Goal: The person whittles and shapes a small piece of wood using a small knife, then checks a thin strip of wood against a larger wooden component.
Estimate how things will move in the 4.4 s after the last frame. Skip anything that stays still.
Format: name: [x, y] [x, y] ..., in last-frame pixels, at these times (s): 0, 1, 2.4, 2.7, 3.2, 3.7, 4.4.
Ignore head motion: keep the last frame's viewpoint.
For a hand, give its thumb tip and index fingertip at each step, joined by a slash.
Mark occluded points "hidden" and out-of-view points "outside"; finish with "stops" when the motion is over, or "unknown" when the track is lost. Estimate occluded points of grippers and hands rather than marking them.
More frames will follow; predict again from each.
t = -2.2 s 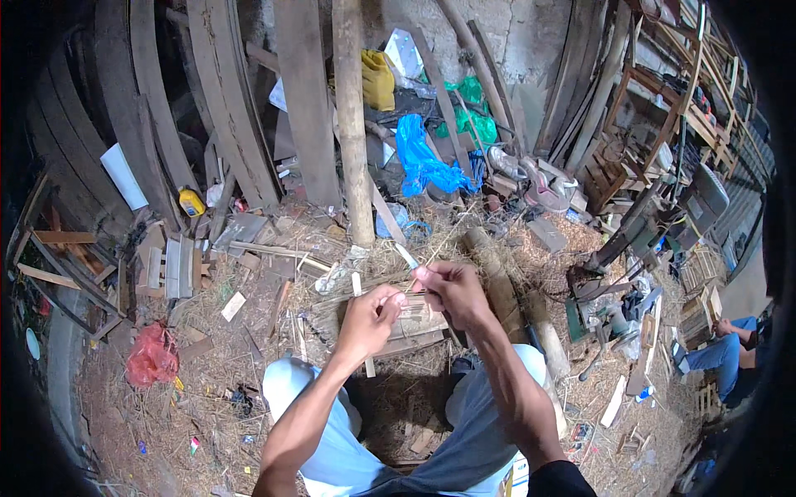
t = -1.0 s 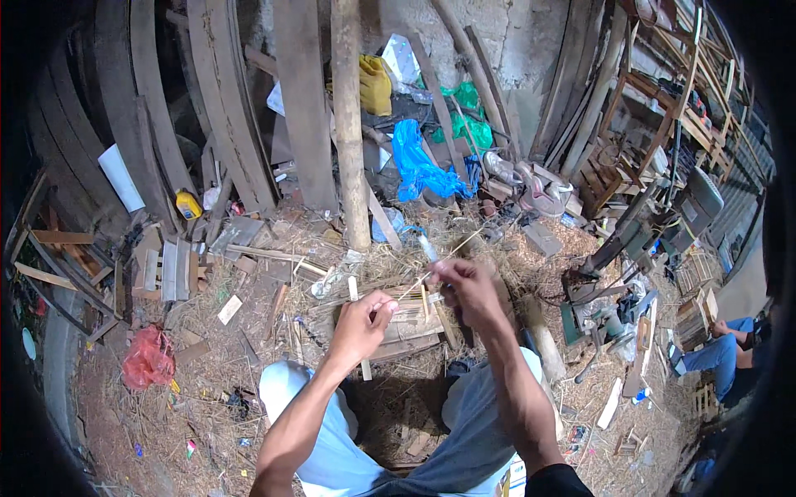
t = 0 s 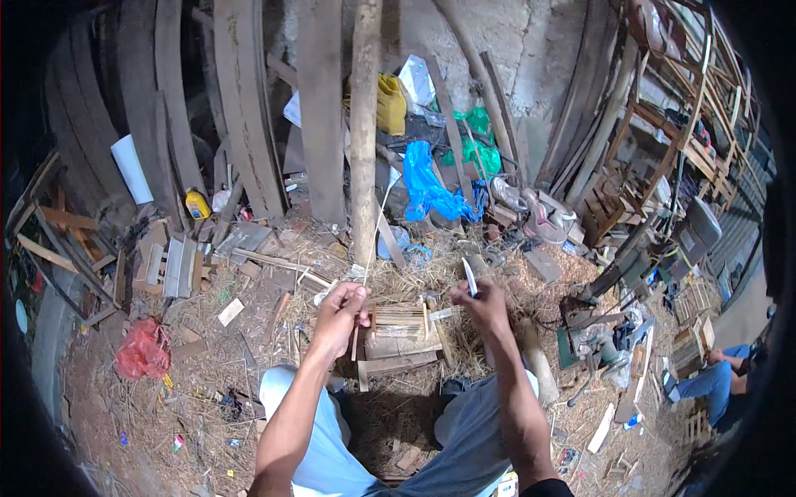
small knife: [474, 291] [460, 304] [424, 311] [471, 280] [425, 302] [445, 289] [432, 305]
thin wooden strip: [373, 248] [364, 283] [427, 293] [437, 302] [431, 284] [437, 288] [438, 290]
left hand: [365, 290]/[369, 291] [302, 267]/[305, 267] [407, 318]/[411, 314] [409, 325]/[412, 324] [404, 319]/[407, 318] [399, 320]/[399, 315] [410, 320]/[413, 322]
right hand: [455, 288]/[460, 291] [441, 309]/[446, 307] [424, 302]/[418, 310] [466, 277]/[458, 279] [433, 293]/[427, 298] [447, 286]/[440, 292] [430, 300]/[427, 305]

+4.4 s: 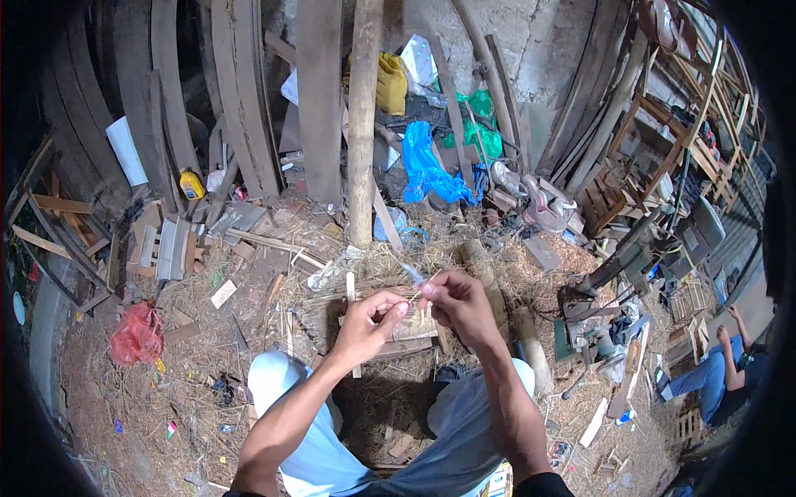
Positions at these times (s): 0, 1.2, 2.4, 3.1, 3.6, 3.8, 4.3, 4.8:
small knife: [429, 291] [473, 271] [430, 284] [425, 288] [449, 275] [487, 267] [417, 294] [421, 294]
thin wooden strip: [435, 276] [432, 281] [443, 263] [447, 263] [448, 268] stops
right hand: [427, 286]/[424, 291] [464, 262]/[462, 268] [427, 281]/[420, 288] [429, 279]/[427, 288] [449, 265]/[443, 273] [488, 252]/[480, 256] [421, 287]/[415, 281] [423, 291]/[420, 299]

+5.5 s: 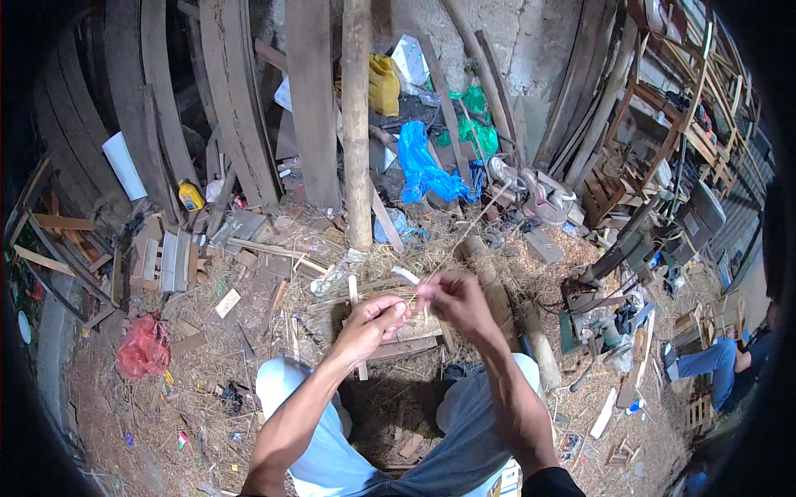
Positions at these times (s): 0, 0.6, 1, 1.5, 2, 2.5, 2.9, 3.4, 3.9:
small knife: [424, 287] [433, 284] [447, 275] [419, 298] [427, 282] [433, 277] [426, 289] [464, 262] [437, 277]
right hand: [424, 281]/[424, 292] [429, 282]/[428, 294] [441, 273]/[439, 283] [416, 293]/[413, 301] [422, 284]/[421, 292] [427, 274]/[426, 291] [425, 278]/[425, 290] [458, 254]/[450, 265] [428, 277]/[423, 284]

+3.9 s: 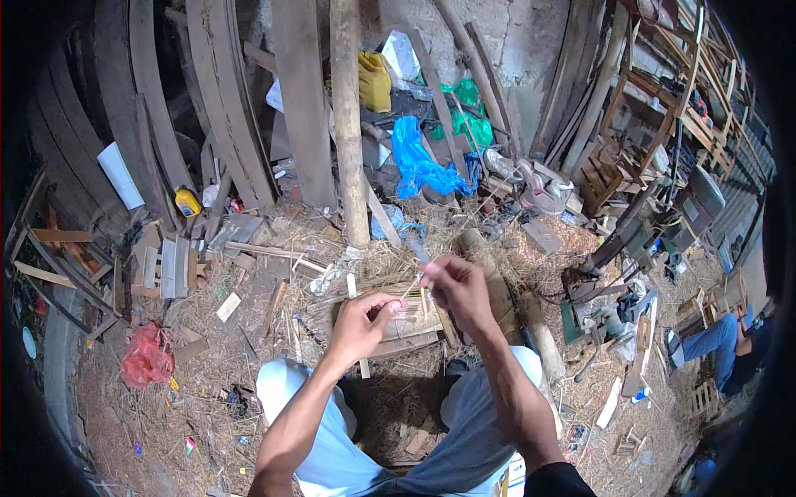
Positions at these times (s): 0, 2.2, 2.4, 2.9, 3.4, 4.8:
small knife: [433, 272] [428, 277] [412, 287] [423, 274] [426, 272] [436, 281]
thin wooden strip: [448, 253] [442, 248] [443, 245] [439, 237] [442, 238] [410, 282]
right hand: [424, 273]/[419, 279] [422, 276]/[422, 289] [408, 284]/[408, 293] [418, 272]/[420, 285] [419, 272]/[421, 284] [421, 283]/[426, 282]

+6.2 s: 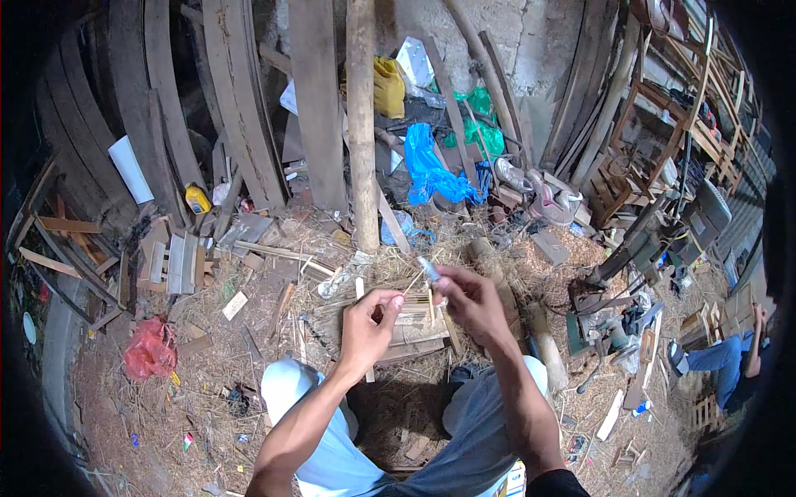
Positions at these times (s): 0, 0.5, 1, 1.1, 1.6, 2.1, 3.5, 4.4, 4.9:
small knife: [439, 283] [433, 285] [420, 293] [444, 268] [452, 267] [450, 263] [443, 276] [443, 276] [481, 267]
thin wooden strip: [414, 281] [420, 294] [413, 290] [421, 289] [423, 296] [420, 296] [421, 291] [420, 293] [415, 298]
left hand: [399, 301]/[399, 298] [408, 310]/[409, 308] [402, 307]/[401, 304] [403, 309]/[402, 306] [413, 309]/[412, 306] [411, 307]/[410, 304] [406, 308]/[405, 306] stops
right hand: [443, 280]/[433, 273] [436, 279]/[428, 291] [427, 284]/[421, 293] [439, 269]/[432, 277] [452, 261]/[444, 273] [453, 256]/[445, 264] [447, 268]/[436, 270] [444, 269]/[433, 272] [483, 256]/[472, 256]

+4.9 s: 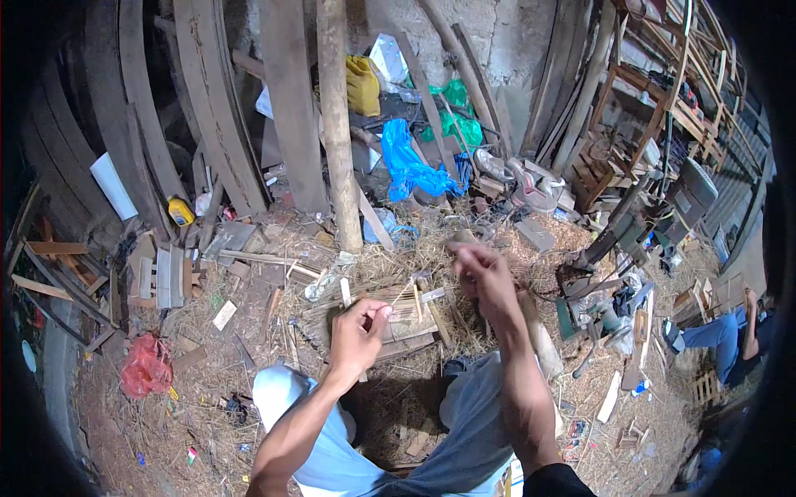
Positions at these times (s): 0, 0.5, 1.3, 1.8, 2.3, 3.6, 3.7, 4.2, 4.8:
small knife: [464, 261] [432, 266] [428, 268] [462, 252] [414, 280] [464, 258] [451, 267] [405, 307] [402, 289]
thin wooden strip: [399, 296] [408, 291] [406, 294] [397, 287] [393, 287] [373, 284] [371, 302] [340, 271] [362, 330]
left hand: [388, 310]/[388, 308] [396, 309]/[396, 311] [395, 309]/[399, 312] [391, 300]/[394, 300] [387, 299]/[389, 300] [371, 290]/[378, 292] [367, 285]/[373, 286] [339, 274]/[339, 272] [343, 276]/[346, 274]
right hand: [465, 249]/[454, 250] [434, 257]/[424, 265] [433, 257]/[424, 268] [458, 246]/[450, 247] [414, 274]/[407, 278] [451, 259]/[455, 259] [430, 272]/[438, 269] [385, 318]/[388, 315] [397, 289]/[390, 286]

